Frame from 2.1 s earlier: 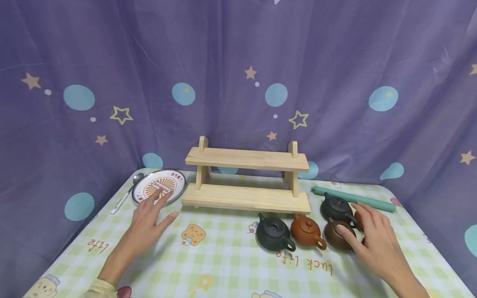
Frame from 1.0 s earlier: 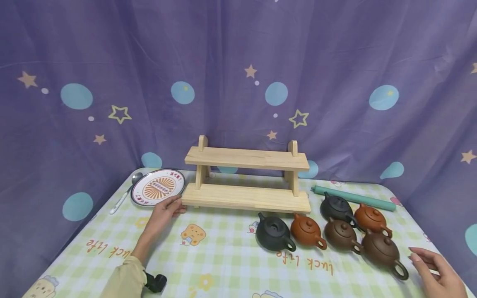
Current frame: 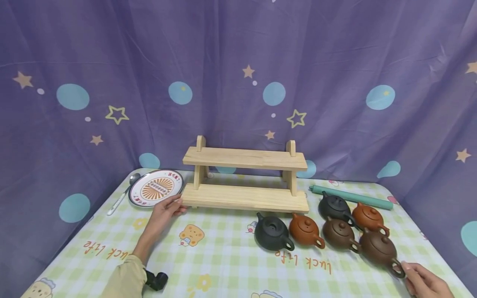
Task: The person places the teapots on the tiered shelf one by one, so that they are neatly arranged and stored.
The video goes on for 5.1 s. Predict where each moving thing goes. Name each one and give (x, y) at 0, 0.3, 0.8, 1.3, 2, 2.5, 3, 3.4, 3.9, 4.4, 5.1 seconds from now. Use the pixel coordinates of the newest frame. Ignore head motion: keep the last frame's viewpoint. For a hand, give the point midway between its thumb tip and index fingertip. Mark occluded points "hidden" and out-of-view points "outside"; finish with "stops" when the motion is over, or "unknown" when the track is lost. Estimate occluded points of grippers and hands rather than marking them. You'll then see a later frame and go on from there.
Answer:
dark brown round clay teapot: (378, 249) (378, 249) (378, 249) (378, 248) (378, 241) (374, 233) (365, 224) (355, 218) (344, 213) (333, 208) (321, 199)
right hand: (393, 266) (391, 265) (391, 267) (394, 267) (394, 261) (392, 253) (381, 243) (370, 235) (360, 228) (348, 221) (335, 212)

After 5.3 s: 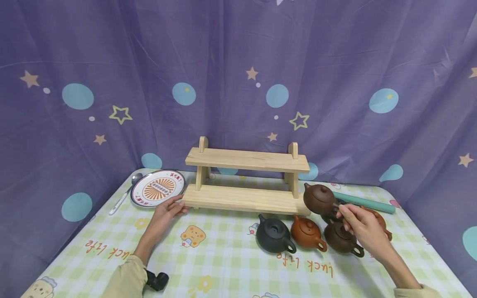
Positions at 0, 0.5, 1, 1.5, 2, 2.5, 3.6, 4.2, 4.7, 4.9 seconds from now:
dark brown round clay teapot: (320, 199) (306, 195) (298, 190) (290, 187) (284, 182) (279, 177) (265, 169) (259, 166) (255, 162) (253, 161)
right hand: (334, 212) (319, 207) (310, 201) (301, 197) (296, 192) (289, 187) (275, 177) (268, 173) (264, 169) (262, 168)

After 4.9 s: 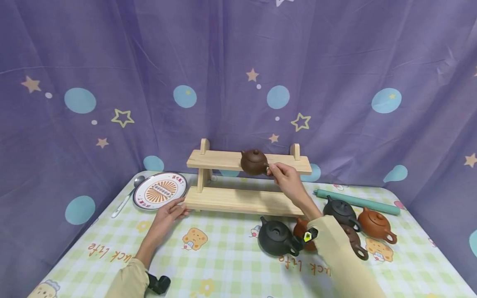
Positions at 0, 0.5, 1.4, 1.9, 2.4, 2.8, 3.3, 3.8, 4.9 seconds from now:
dark brown round clay teapot: (254, 162) (249, 159) (238, 157) (235, 155) (231, 154) stops
right hand: (263, 170) (258, 167) (246, 164) (241, 163) (237, 161) (234, 161) (232, 160) (238, 161) (259, 176)

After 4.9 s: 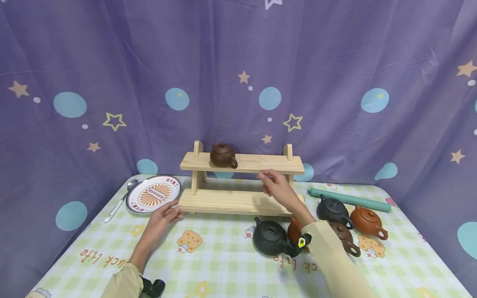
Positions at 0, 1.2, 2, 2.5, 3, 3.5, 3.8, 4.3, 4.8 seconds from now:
right hand: (253, 176) (282, 193) (307, 205) (319, 209) (332, 216) (342, 222) (347, 225) (353, 233) (354, 240)

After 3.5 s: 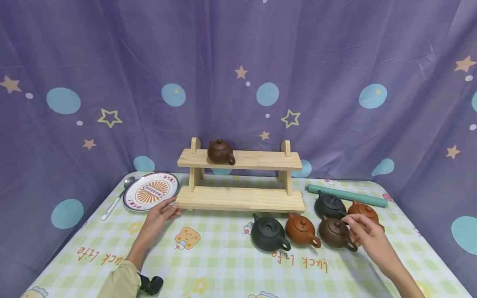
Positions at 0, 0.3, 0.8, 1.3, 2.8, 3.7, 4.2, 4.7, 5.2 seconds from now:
right hand: (340, 218) (344, 221) (350, 229) (351, 235) (346, 243) stops

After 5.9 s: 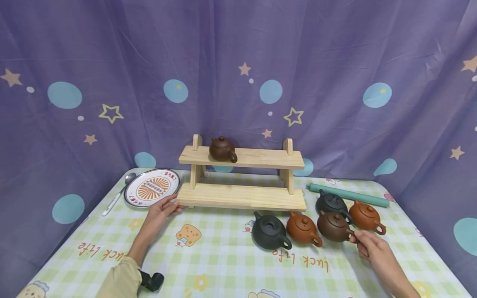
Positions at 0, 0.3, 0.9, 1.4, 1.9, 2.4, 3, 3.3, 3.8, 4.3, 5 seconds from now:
brown squat clay teapot: (333, 226) (333, 222) (327, 212) (321, 209) (315, 204) (309, 200) (302, 192) (298, 190) (293, 186) (287, 182) (281, 177)
right hand: (348, 236) (346, 231) (341, 220) (335, 216) (328, 211) (323, 206) (315, 197) (311, 195) (306, 190) (299, 186) (293, 181)

